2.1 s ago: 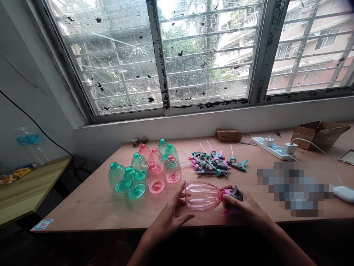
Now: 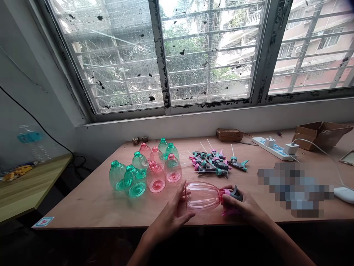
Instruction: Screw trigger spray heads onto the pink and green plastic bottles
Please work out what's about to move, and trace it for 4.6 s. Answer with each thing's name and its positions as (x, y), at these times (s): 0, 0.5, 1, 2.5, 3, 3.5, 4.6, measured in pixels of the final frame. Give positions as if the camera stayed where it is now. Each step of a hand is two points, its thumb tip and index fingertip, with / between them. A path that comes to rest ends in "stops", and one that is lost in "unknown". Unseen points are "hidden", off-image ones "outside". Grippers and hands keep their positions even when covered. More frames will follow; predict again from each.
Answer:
pink plastic bottle: (203, 197) (203, 197) (203, 197) (202, 197) (202, 196) (202, 197) (201, 205)
pink and grey trigger spray head: (233, 195) (234, 195) (234, 195) (233, 196) (233, 196) (233, 197) (242, 209)
right hand: (223, 195)/(222, 192) (224, 195)/(222, 192) (223, 196)/(222, 193) (223, 196)/(221, 193) (222, 197)/(220, 194) (223, 197)/(222, 197) (226, 209)/(226, 215)

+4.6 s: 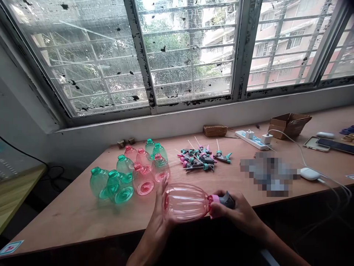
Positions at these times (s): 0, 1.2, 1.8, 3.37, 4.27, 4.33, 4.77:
pink plastic bottle: (187, 203) (167, 220) (209, 159) (226, 141) stops
pink and grey trigger spray head: (224, 202) (210, 211) (230, 138) (233, 126) stops
pink plastic bottle: (143, 180) (143, 180) (143, 180) (143, 183) (174, 195) (177, 196) (176, 192)
pink and grey trigger spray head: hidden hidden hidden hidden (214, 164) (214, 164) (245, 166)
left hand: (176, 217)/(167, 181) (146, 208)/(152, 199) (187, 214)/(180, 188) (150, 182)/(143, 173) (177, 204)/(163, 179) (181, 209)/(167, 181) (177, 204)/(167, 181)
right hand: (209, 204)/(211, 209) (223, 197)/(198, 207) (212, 162)/(213, 150) (217, 158)/(216, 149) (214, 168)/(210, 160) (214, 168)/(211, 160) (259, 170)/(243, 163)

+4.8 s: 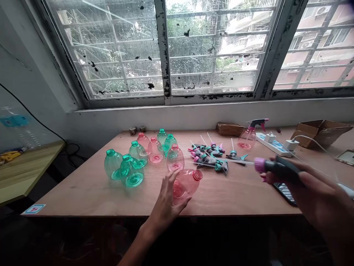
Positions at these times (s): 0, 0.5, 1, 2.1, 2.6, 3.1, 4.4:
pink plastic bottle: (186, 184) (192, 187) (196, 187) (199, 188) stops
pink and grey trigger spray head: (277, 168) (244, 181) (227, 188) (230, 191) stops
left hand: (188, 196)/(180, 171) (191, 201)/(187, 174) (193, 205)/(184, 172) (192, 207)/(182, 170) (192, 206)/(180, 169) (192, 205)/(184, 171) (191, 204)/(182, 171)
right hand: (296, 175)/(274, 165) (256, 184)/(240, 173) (222, 186)/(221, 183) (221, 193)/(219, 188) stops

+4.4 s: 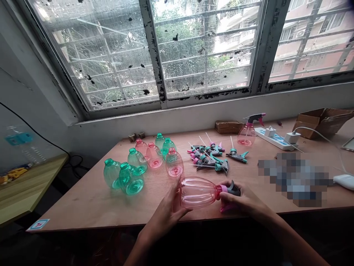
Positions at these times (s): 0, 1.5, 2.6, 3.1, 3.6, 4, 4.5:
left hand: (190, 208)/(180, 176) (192, 215)/(179, 175) (189, 210)/(179, 176) (191, 214)/(180, 177) (191, 215)/(181, 178) (188, 210)/(177, 177) (190, 212)/(178, 175)

